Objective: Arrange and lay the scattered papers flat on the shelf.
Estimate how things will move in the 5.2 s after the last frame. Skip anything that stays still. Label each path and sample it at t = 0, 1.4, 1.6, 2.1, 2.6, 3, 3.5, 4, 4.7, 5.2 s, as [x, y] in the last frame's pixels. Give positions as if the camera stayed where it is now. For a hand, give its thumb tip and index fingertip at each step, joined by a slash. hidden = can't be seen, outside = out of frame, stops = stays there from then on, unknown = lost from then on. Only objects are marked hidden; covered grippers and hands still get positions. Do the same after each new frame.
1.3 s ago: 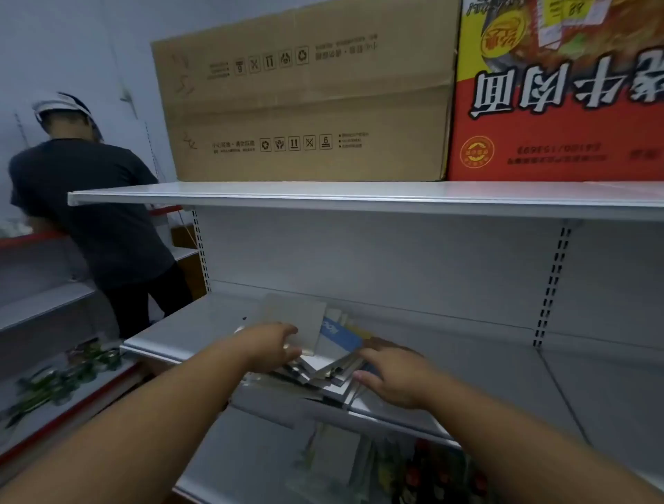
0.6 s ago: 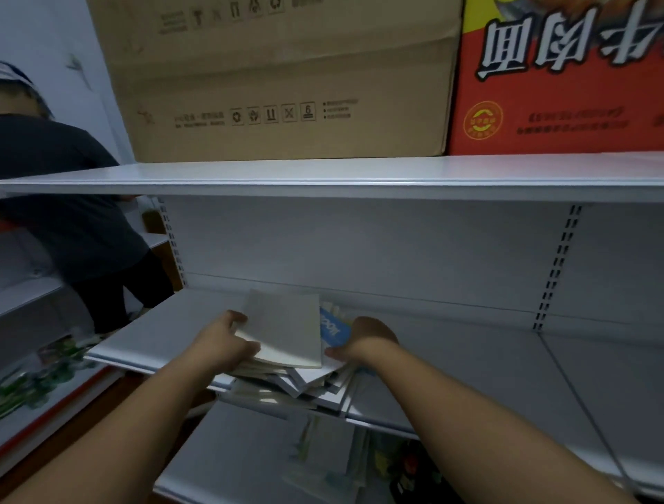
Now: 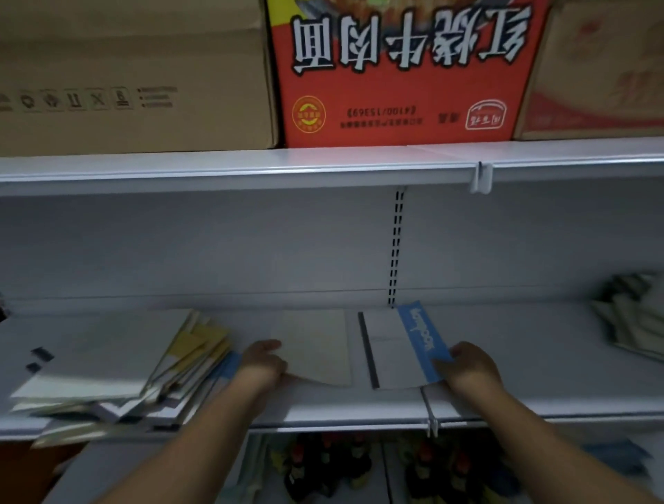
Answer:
white notebook with blue stripe: [403, 347] [337, 318] [337, 318] [337, 318] [337, 318] hidden hidden hidden hidden hidden
plain cream notebook: [109, 355] [304, 326] [309, 339] [306, 341] hidden hidden hidden hidden hidden hidden
white notebook with yellow stripe: [178, 351] [381, 324] [390, 340] [386, 339] [386, 339] hidden hidden hidden hidden hidden
plain cream notebook: hidden [102, 354] [102, 354] [102, 357] [211, 304] [314, 334] [310, 333] [310, 333] hidden hidden
white notebook with yellow stripe: hidden [171, 363] [171, 363] [163, 367] [281, 324] [392, 339] [390, 344] [390, 344] hidden hidden
plain cream notebook: hidden hidden hidden hidden hidden [123, 359] [135, 358] [143, 338] [310, 335] [301, 329]
white notebook with yellow stripe: hidden hidden hidden hidden hidden [198, 351] [194, 346] [213, 334] [378, 334] [367, 331]
left hand: [282, 369]/[280, 349] [276, 347]/[285, 341] [283, 345]/[270, 337] [69, 383]/[21, 415] [174, 316]/[175, 314] [290, 337]/[278, 337] [96, 387]/[71, 395] [98, 373]/[101, 347] [282, 338]/[265, 323] [95, 388]/[64, 396]
right hand: [433, 359]/[444, 369] [412, 344]/[414, 341] [422, 358]/[438, 355] [151, 365]/[180, 355] [302, 318]/[299, 322] [429, 359]/[441, 364] [193, 347]/[206, 346] [220, 341]/[229, 344] [392, 336]/[404, 322] [187, 352]/[208, 341]

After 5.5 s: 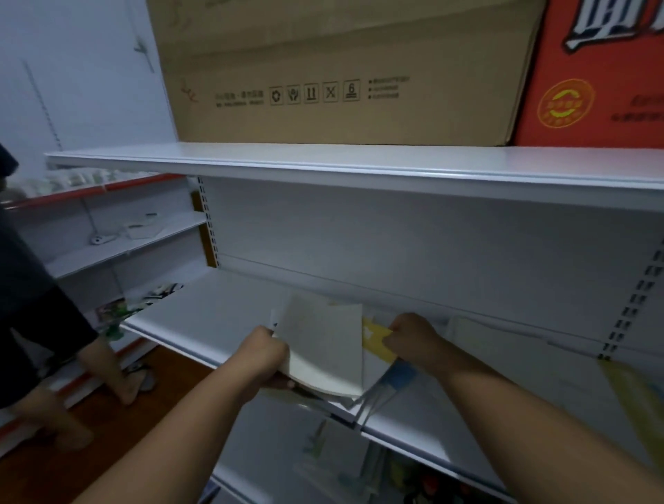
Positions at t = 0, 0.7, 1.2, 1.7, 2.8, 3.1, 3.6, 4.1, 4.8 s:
plain cream notebook: [322, 345] [527, 383] [522, 388] [522, 388] hidden hidden hidden hidden hidden
white notebook with yellow stripe: [376, 351] [657, 434] [639, 426] [639, 426] hidden hidden hidden hidden hidden
plain cream notebook: hidden [324, 338] [325, 340] [325, 345] [509, 376] [509, 376] [509, 376] hidden hidden
white notebook with yellow stripe: hidden [366, 363] [368, 361] [370, 368] [655, 433] [655, 433] [655, 433] hidden hidden
plain cream notebook: hidden hidden hidden hidden [303, 337] [318, 338] [333, 345] [511, 351] [511, 369]
white notebook with yellow stripe: hidden hidden hidden hidden [377, 361] [363, 364] [360, 404] [630, 398] [632, 425]
left hand: [284, 350]/[287, 344] [470, 378]/[454, 346] [291, 356]/[275, 352] [296, 354]/[285, 335] [383, 343]/[367, 316] [288, 360]/[269, 362] [304, 357]/[304, 346] [473, 359]/[468, 348] [398, 355]/[383, 345]
right hand: [392, 341]/[398, 346] outside [383, 350]/[393, 335] [379, 351]/[383, 356] [533, 381]/[533, 368] [372, 353]/[382, 339] [391, 370]/[392, 378] outside [489, 378]/[486, 360]

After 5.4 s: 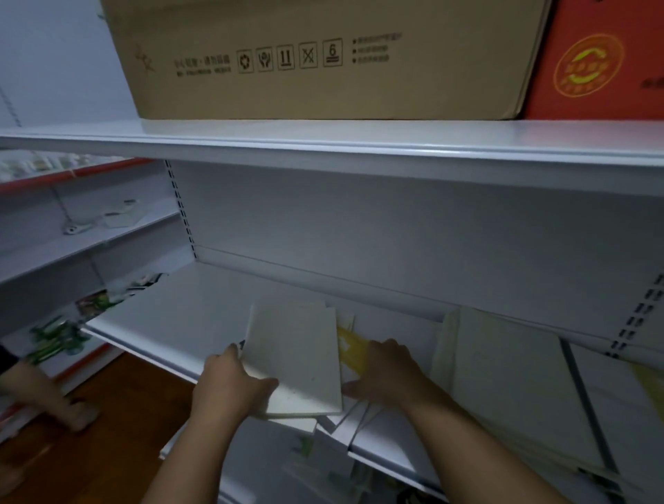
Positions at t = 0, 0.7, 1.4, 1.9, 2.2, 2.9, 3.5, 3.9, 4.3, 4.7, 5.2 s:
plain cream notebook: [295, 358] [495, 329] [503, 369] [503, 369] [503, 369] hidden hidden hidden hidden hidden hidden
white notebook with yellow stripe: [352, 358] [601, 361] [637, 412] [637, 412] [637, 412] hidden hidden hidden hidden hidden hidden
plain cream notebook: hidden [305, 343] [305, 343] [288, 351] [336, 335] [507, 374] [507, 374] [507, 374] hidden hidden hidden
white notebook with yellow stripe: hidden [387, 344] [387, 344] [345, 360] [408, 352] outside [644, 414] [644, 414] [644, 414] hidden hidden
plain cream notebook: hidden hidden hidden hidden hidden [302, 348] [299, 367] [321, 362] [522, 327] [530, 358] [530, 358]
white notebook with blue stripe: hidden hidden hidden hidden hidden [357, 372] [347, 386] [377, 389] [658, 357] [653, 415] [646, 411]
plain cream notebook: hidden hidden hidden hidden hidden hidden hidden hidden [396, 347] [396, 347] [311, 355]
white notebook with blue stripe: hidden hidden hidden hidden hidden hidden hidden hidden [372, 354] [372, 354] [357, 371]
left hand: [277, 378]/[242, 349] [426, 341]/[423, 332] [379, 339]/[362, 316] [272, 373]/[238, 343] [305, 342]/[306, 333] [461, 353]/[430, 324] [275, 383]/[240, 356] [275, 363]/[271, 345] [446, 335]/[441, 314] [433, 351]/[409, 327] [290, 387]/[260, 366]
right hand: [336, 390]/[365, 349] [632, 401]/[643, 391] [518, 372]/[520, 354] [346, 370]/[371, 341] [429, 353]/[418, 342] outside [338, 399]/[362, 352] [395, 361]/[393, 360] outside outside [345, 402]/[375, 341]

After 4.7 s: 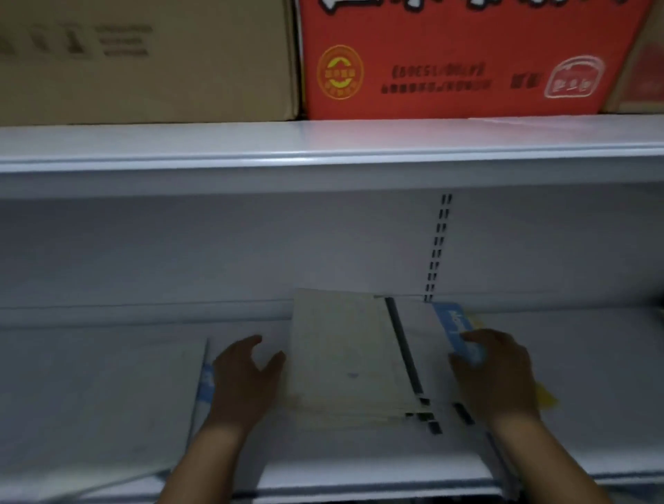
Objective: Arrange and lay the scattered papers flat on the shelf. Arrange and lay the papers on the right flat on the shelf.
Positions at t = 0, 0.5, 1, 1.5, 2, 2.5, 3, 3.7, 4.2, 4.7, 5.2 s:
white notebook with blue stripe: [441, 348] [425, 352] [425, 352] hidden hidden hidden hidden hidden hidden hidden hidden
plain cream notebook: [109, 410] [101, 422] [198, 326] [349, 343] [338, 337] stops
white notebook with blue stripe: [205, 390] [204, 404] [289, 343] [461, 349] [442, 354] [442, 345] stops
plain cream notebook: hidden hidden hidden outside outside outside outside outside [541, 352] [545, 350] [535, 360]
white notebook with blue stripe: hidden hidden hidden hidden outside outside outside outside [654, 354] [658, 350] outside
left hand: [280, 354]/[257, 336] [115, 459]/[70, 450] [182, 346]/[181, 323] [320, 352]/[296, 330] [425, 330]/[418, 308] [625, 352]/[640, 331] outside [661, 308]/[651, 293] [560, 388]/[511, 356] [593, 372]/[554, 347] outside
right hand: [451, 358]/[460, 341] [192, 445]/[226, 363] [306, 341]/[302, 331] [503, 363]/[503, 364] [500, 376]/[486, 349] outside outside outside outside/[660, 355] outside outside

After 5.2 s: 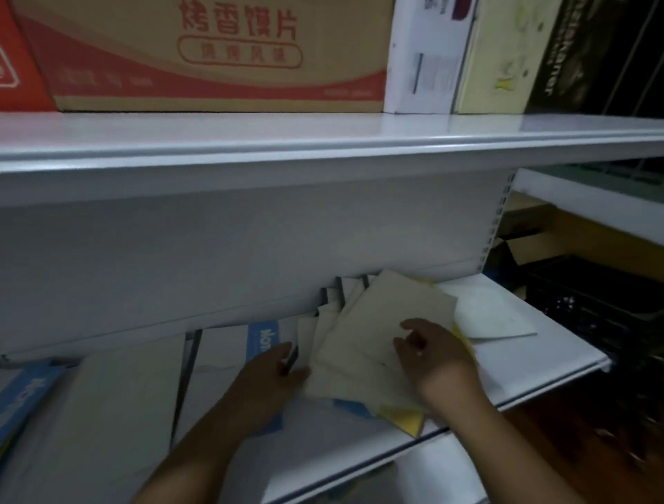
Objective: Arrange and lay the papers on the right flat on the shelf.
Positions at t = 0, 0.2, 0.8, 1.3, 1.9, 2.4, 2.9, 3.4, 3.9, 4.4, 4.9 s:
plain cream notebook: [399, 317] [405, 322] [445, 324] [461, 328] [149, 365] [121, 412] stops
white notebook with yellow stripe: [462, 341] [462, 341] [462, 341] [462, 341] [462, 341] [462, 341] [456, 312] [266, 348] [245, 377] stops
plain cream notebook: [348, 358] [348, 358] [348, 358] [348, 358] [348, 358] [348, 358] [348, 358] [348, 358] [348, 358] [432, 336] [167, 381]
left hand: [307, 365]/[294, 341] [337, 343]/[306, 332] [396, 333]/[386, 319] [432, 336]/[423, 341] [73, 425]/[69, 416] [190, 380]/[180, 367] [444, 334]/[446, 322] [221, 368]/[220, 346] [310, 341]/[307, 324] [393, 333]/[391, 323] [122, 407]/[107, 387]
right hand: [394, 338]/[398, 321] [442, 339]/[456, 331] [496, 360]/[498, 356] [490, 365]/[494, 357] [212, 373]/[204, 368] [282, 342]/[287, 334] [461, 345]/[489, 344] [304, 361]/[322, 372] [332, 339]/[328, 334] [457, 352]/[458, 352] [229, 387]/[211, 383]

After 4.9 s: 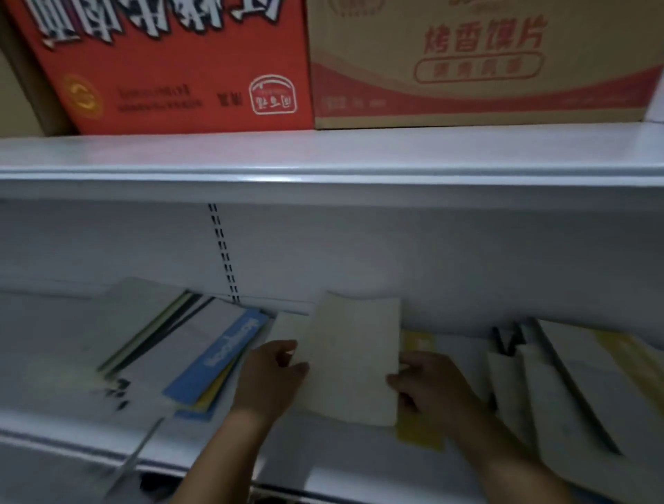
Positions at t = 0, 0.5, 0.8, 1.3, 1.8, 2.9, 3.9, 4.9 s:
plain cream notebook: [350, 358] [334, 361] [334, 361] [334, 361] [334, 361] [334, 361] hidden hidden
white notebook with yellow stripe: [612, 385] [612, 385] [644, 390] [541, 371] [418, 373] [428, 417] hidden hidden
plain cream notebook: [571, 436] [571, 436] [571, 436] [571, 436] [571, 436] [484, 343] [321, 356] [321, 356]
white notebook with yellow stripe: hidden hidden hidden hidden outside outside [403, 366] [403, 366]
plain cream notebook: hidden hidden hidden hidden hidden hidden [633, 385] [431, 345]
white notebook with blue stripe: hidden hidden hidden hidden hidden hidden outside [658, 433]
left hand: [307, 364]/[297, 344] [387, 357]/[381, 337] [571, 398]/[579, 394] [487, 381]/[488, 356] [422, 384]/[409, 349] [440, 338]/[437, 318] [497, 363]/[489, 336] [382, 357]/[383, 341]
right hand: [389, 383]/[375, 373] [437, 361]/[430, 356] outside [576, 407]/[580, 387] [494, 379]/[487, 370] outside [599, 438]/[602, 439] outside

